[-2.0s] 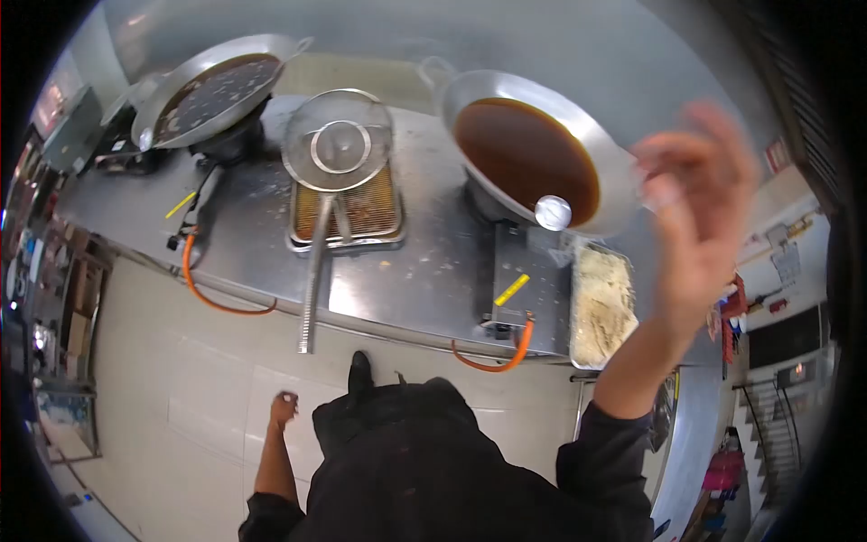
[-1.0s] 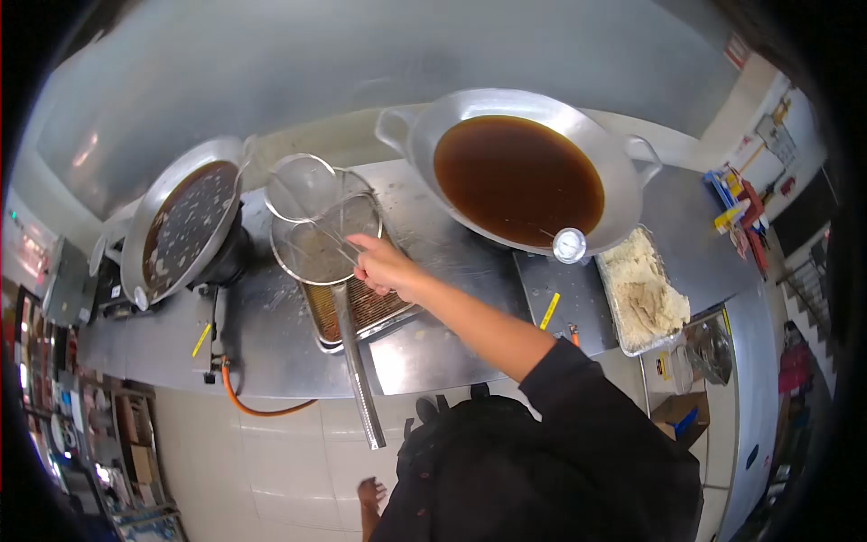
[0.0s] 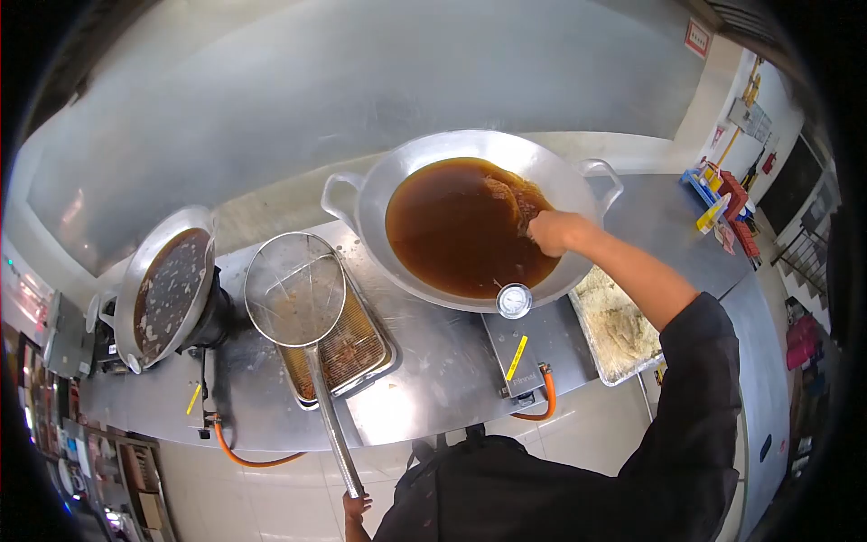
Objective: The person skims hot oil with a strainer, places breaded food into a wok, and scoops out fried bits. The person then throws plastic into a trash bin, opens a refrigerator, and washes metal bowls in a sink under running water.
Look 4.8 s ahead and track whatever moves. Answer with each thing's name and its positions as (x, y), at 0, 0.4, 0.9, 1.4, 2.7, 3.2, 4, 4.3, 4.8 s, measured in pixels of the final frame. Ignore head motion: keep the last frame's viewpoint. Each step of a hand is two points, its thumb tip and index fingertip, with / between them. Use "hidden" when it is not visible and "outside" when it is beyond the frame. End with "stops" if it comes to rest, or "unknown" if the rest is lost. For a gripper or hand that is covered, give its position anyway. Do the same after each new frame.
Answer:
small mesh skimmer: (512, 199) (432, 248) (483, 182) (470, 188) (482, 206) (392, 276) (528, 173) (480, 195) (426, 227)
left hand: (363, 489)/(362, 488) (374, 492)/(375, 492) (362, 469)/(364, 470) (376, 505)/(377, 505) (363, 491)/(371, 497) (377, 490)/(385, 498) (380, 482)/(382, 484) (372, 482)/(371, 482) (373, 472)/(372, 472)
right hand: (553, 245)/(550, 243) (540, 271)/(516, 266) (589, 214)/(571, 203) (537, 225)/(534, 224) (567, 221)/(561, 222) (501, 268)/(502, 258) (599, 193)/(600, 194) (543, 221)/(539, 219) (524, 249)/(509, 247)

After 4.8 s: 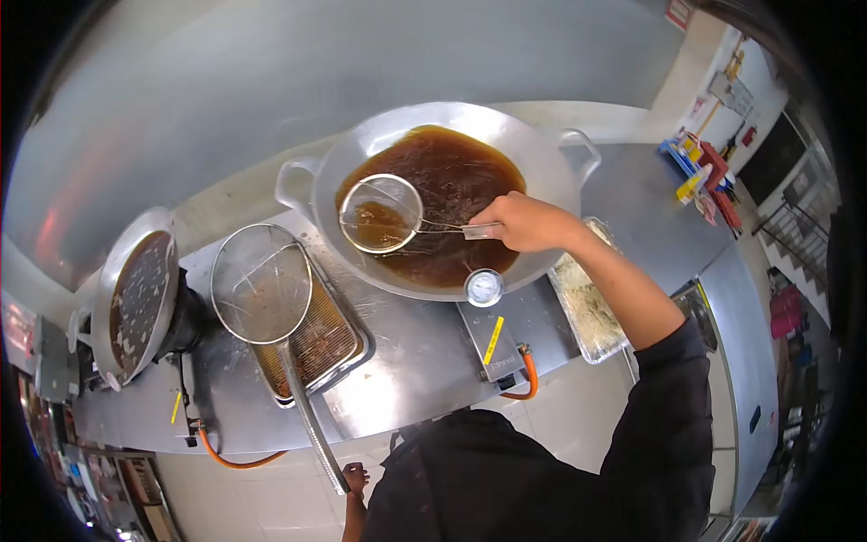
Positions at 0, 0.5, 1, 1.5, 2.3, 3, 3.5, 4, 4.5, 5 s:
small mesh skimmer: (381, 214) (495, 132) (480, 184) (429, 240) (485, 192) (390, 225) (238, 238) (273, 303) (284, 302) (284, 302)
left hand: (360, 462)/(359, 463) (358, 452)/(359, 452) (359, 468)/(359, 467) (361, 465)/(361, 466) (365, 473)/(363, 473) (361, 466)/(361, 468) (362, 487)/(362, 484) (361, 491)/(360, 487) (456, 461)/(455, 456) (599, 378)/(596, 373)
right hand: (493, 230)/(476, 228) (582, 174)/(573, 167) (537, 224)/(528, 221) (549, 256)/(532, 249) (537, 220)/(524, 213) (545, 249)/(534, 235) (325, 305)/(311, 288) (345, 388)/(337, 358) (596, 342)/(587, 331) (659, 303)/(659, 296)

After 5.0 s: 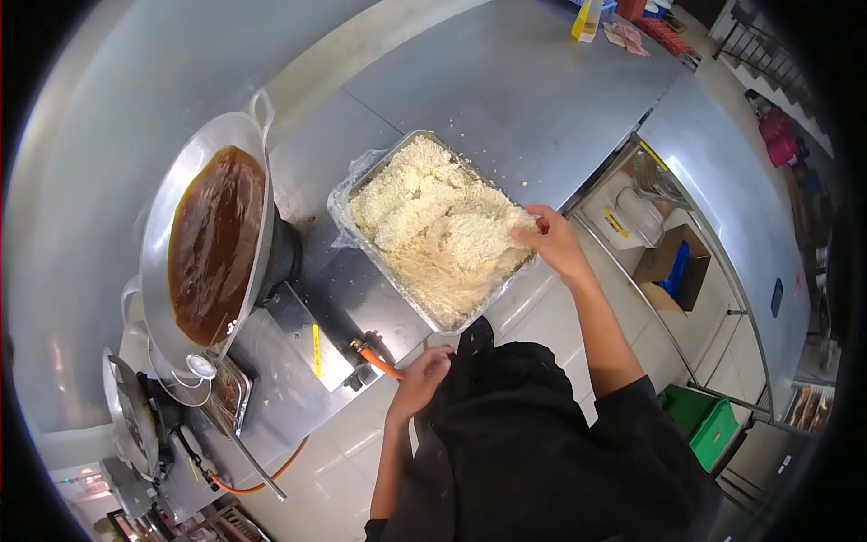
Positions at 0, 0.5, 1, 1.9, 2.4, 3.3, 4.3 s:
breaded cutlet: (488, 233) (495, 219) (493, 146) (535, 186) (477, 192) (136, 285) (163, 290)
breaded cutlet: hidden hidden (496, 238) (461, 226) (434, 208) (115, 293) (166, 324)
left hand: (447, 367)/(450, 355) (447, 268)/(436, 255) (477, 258)/(452, 222) (441, 224)/(430, 204) (442, 222)/(423, 192) (362, 437)/(366, 428) (367, 438)/(372, 424)
right hand: (517, 231)/(526, 213) (501, 214)/(506, 179) (493, 152)/(485, 112) (552, 192)/(551, 170) (492, 214)/(478, 191) (122, 268)/(114, 240) (217, 149)/(191, 124)

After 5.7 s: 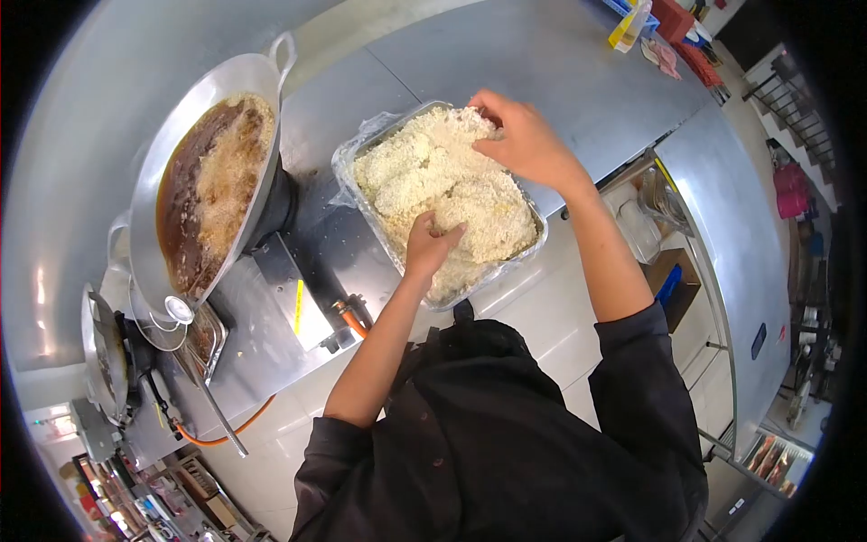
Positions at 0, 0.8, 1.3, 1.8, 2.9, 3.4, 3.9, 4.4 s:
breaded cutlet: (461, 138) (504, 164) (504, 151) (169, 142) hidden hidden hidden hidden
breaded cutlet: (481, 221) (478, 220) (424, 195) (126, 226) hidden hidden hidden hidden
breaded cutlet: hidden hidden hidden (479, 221) (479, 221) (472, 213) (466, 198) (453, 200)
left hand: (464, 231)/(439, 220) (462, 219)/(450, 202) (420, 192)/(413, 166) (108, 218)/(100, 201) (270, 371)/(273, 367) (331, 341)/(331, 347) (335, 350)/(331, 355) (376, 308)/(368, 307)
right hand: (481, 143)/(477, 115) (521, 164)/(516, 137) (512, 148)/(500, 116) (161, 138)/(143, 116) (493, 198)/(495, 180) (480, 216)/(490, 197) (476, 189)/(479, 178) (458, 201)/(470, 188)

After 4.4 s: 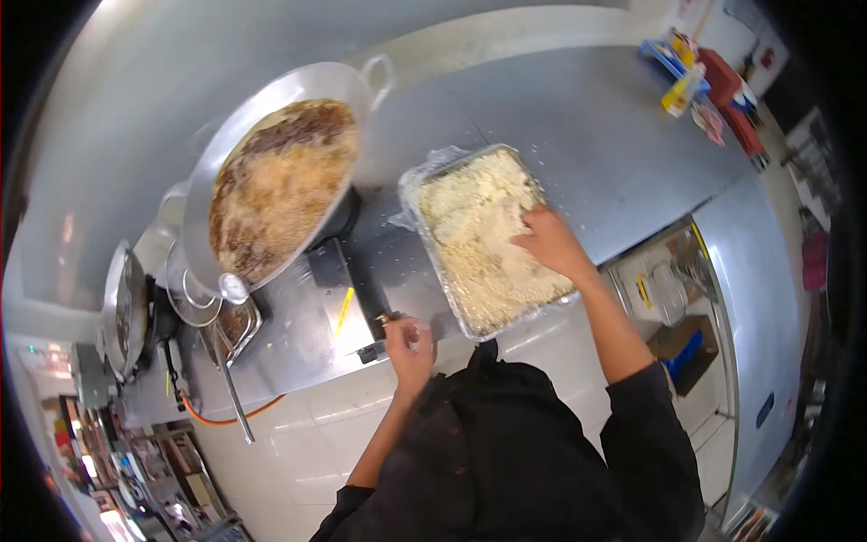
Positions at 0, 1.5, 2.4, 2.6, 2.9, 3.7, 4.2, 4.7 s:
breaded cutlet: hidden (527, 268) (527, 268) (541, 262) (541, 247) (518, 237) (243, 133) (210, 192)
breaded cutlet: hidden hidden (479, 276) (498, 270) (506, 263) (487, 225) (307, 105) (215, 189)
left hand: (424, 327)/(417, 324) (366, 413)/(364, 408) (489, 299)/(476, 289) (504, 276)/(485, 269) (508, 267)/(494, 262) (494, 228)/(486, 207) (361, 408)/(367, 402) (362, 451)/(367, 452)
right hand: (518, 243)/(529, 232) (258, 52)/(271, 33) (532, 231)/(550, 218) (535, 234)/(552, 220) (544, 236)/(547, 217) (518, 262)/(522, 242) (326, 89)/(331, 58) (208, 186)/(214, 167)

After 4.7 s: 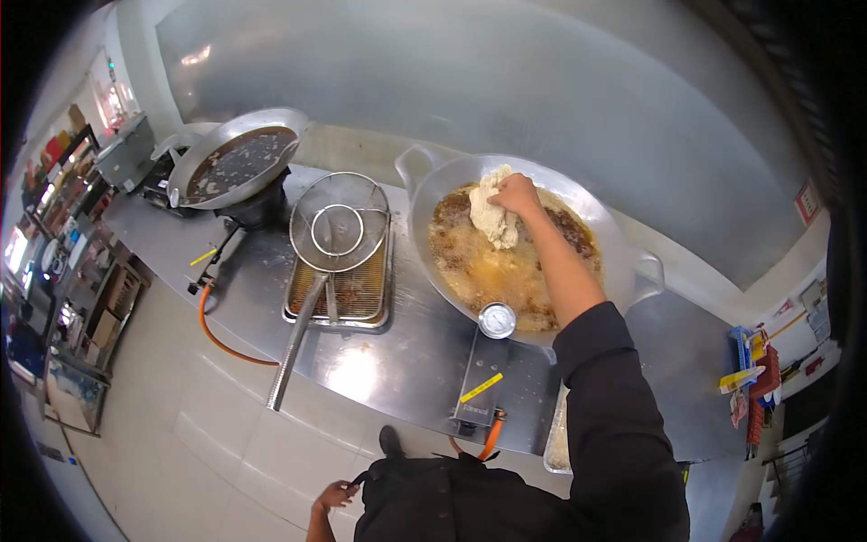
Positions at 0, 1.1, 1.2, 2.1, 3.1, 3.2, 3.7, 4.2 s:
breaded cutlet: (581, 387) (581, 387) (581, 387) (594, 368) (689, 284) (664, 251) (558, 224) (601, 192)
left hand: (359, 488)/(352, 488) (384, 463)/(381, 460) (384, 466)/(380, 464) (394, 499)/(390, 494) (380, 465)/(376, 463) (373, 464)/(370, 461) (352, 500)/(350, 500) (353, 482)/(351, 480)
right hand: (489, 200)/(500, 192) (617, 386)/(621, 379) (609, 393)/(613, 382) (602, 372)/(608, 355) (702, 304)/(704, 280) (678, 265)/(677, 243) (560, 222)/(561, 204) (608, 192)/(611, 175)

